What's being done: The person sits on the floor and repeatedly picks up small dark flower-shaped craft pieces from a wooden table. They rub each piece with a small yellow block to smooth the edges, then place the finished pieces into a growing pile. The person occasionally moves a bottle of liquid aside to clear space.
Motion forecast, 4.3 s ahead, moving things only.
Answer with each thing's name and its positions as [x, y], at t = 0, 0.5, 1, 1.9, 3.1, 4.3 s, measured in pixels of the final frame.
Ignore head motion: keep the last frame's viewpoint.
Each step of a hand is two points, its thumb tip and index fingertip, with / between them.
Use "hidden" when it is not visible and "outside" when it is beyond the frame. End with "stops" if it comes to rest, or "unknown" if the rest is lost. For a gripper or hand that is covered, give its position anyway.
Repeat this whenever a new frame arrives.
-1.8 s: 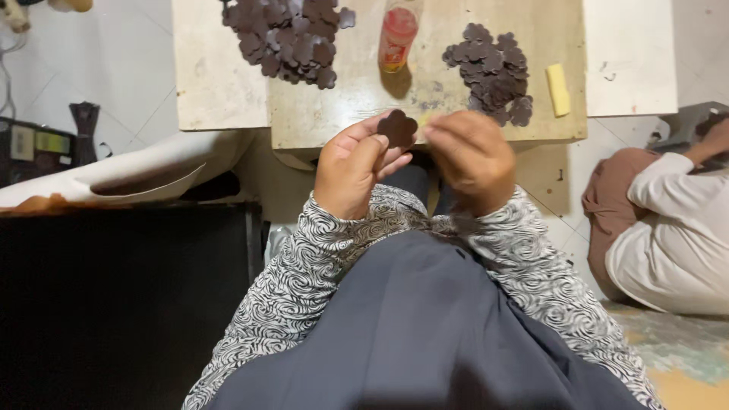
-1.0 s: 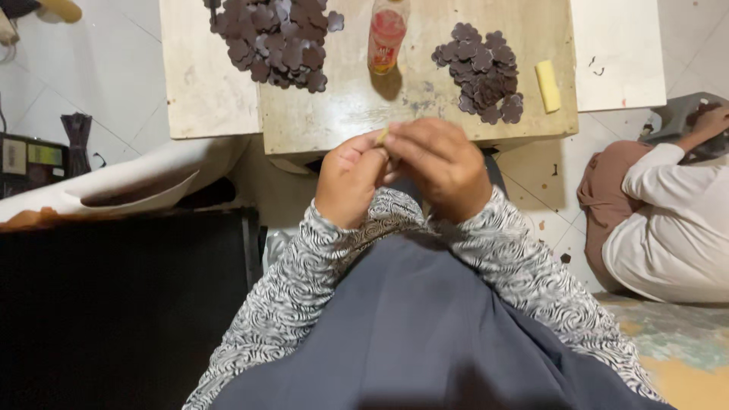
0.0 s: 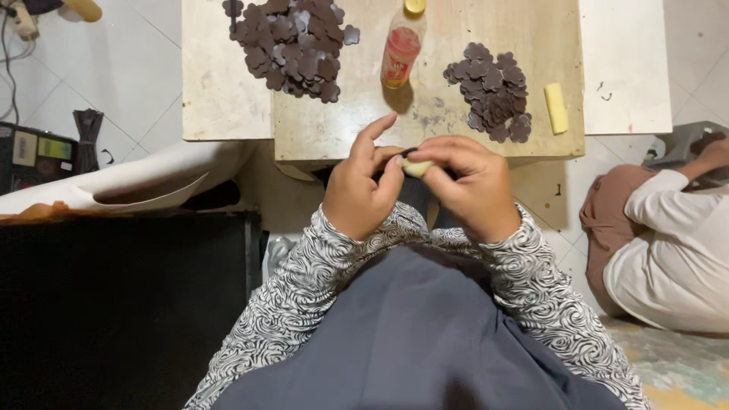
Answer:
small pale yellow sponge block: [417, 167] [452, 127] [442, 137] [405, 158] [484, 174] [431, 121]
dark brown flower-shaped piece: [404, 154] [402, 147] [397, 150] [389, 145] hidden hidden
left hand: [395, 163]/[389, 117] [393, 157]/[409, 140] [381, 160]/[402, 144] [369, 145]/[388, 143] [478, 80]/[456, 76] [421, 136]/[433, 126]
right hand: [429, 167]/[418, 155] [453, 147]/[447, 118] [450, 150]/[447, 127] [421, 179]/[412, 164] [490, 168]/[489, 153] [451, 155]/[437, 127]

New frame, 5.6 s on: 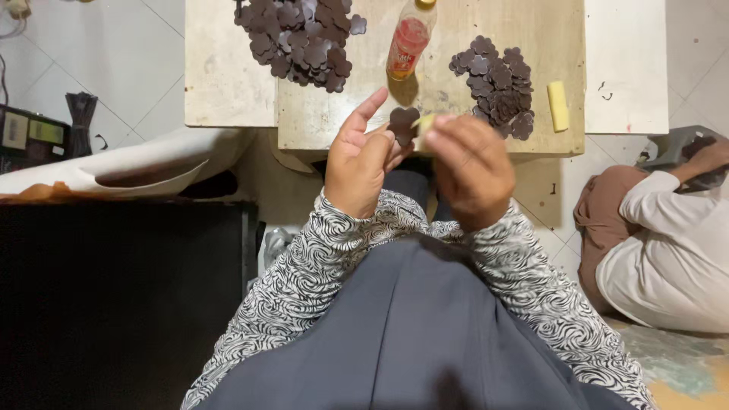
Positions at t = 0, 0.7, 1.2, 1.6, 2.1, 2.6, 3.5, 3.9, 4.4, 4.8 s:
small pale yellow sponge block: [424, 131] [414, 123] [438, 131] [420, 152] [428, 125] [429, 131] [427, 139] [412, 139] [419, 129] [421, 139]
dark brown flower-shaped piece: [403, 124] [402, 142] [388, 134] [397, 148] [407, 144] [405, 144] [405, 138] [401, 133] [405, 153] [403, 140]
left hand: [387, 135]/[384, 96] [386, 142]/[396, 112] [371, 139]/[373, 107] [398, 151]/[383, 100] [401, 154]/[416, 136] [402, 152]/[417, 130] [389, 138]/[413, 127] [396, 139]/[417, 136] [395, 156]/[407, 127] [392, 147]/[404, 117]
right hand: [438, 149]/[431, 134] [427, 138]/[421, 114] [444, 142]/[439, 122] [432, 153]/[421, 139] [443, 142]/[439, 119] [440, 148]/[440, 126] [438, 156]/[438, 132] [425, 154]/[424, 134] [428, 145]/[423, 125] [431, 159]/[431, 140]

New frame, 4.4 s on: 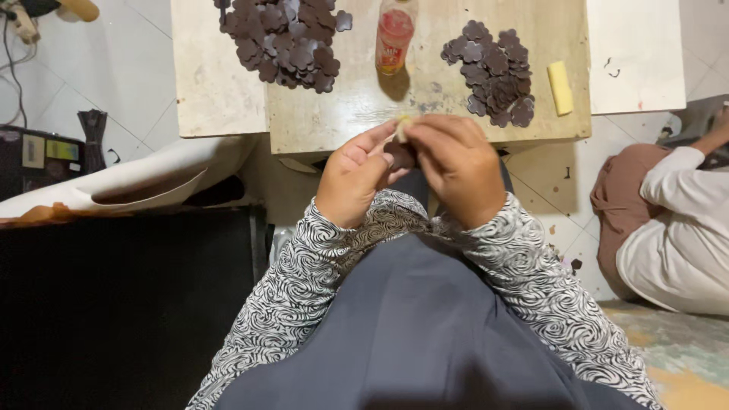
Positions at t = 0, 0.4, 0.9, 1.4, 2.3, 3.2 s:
small pale yellow sponge block: [403, 128] [408, 137] [396, 139] [387, 138] [399, 140] [418, 126]
left hand: [386, 155]/[397, 124] [381, 147]/[392, 115] [377, 137]/[398, 119] [392, 153]/[404, 113] [375, 149]/[383, 104] [376, 152]/[387, 115]
right hand: [415, 143]/[407, 123] [420, 157]/[417, 137] [407, 160]/[406, 141] [407, 156]/[398, 137] [410, 159]/[406, 139] [425, 149]/[420, 127]

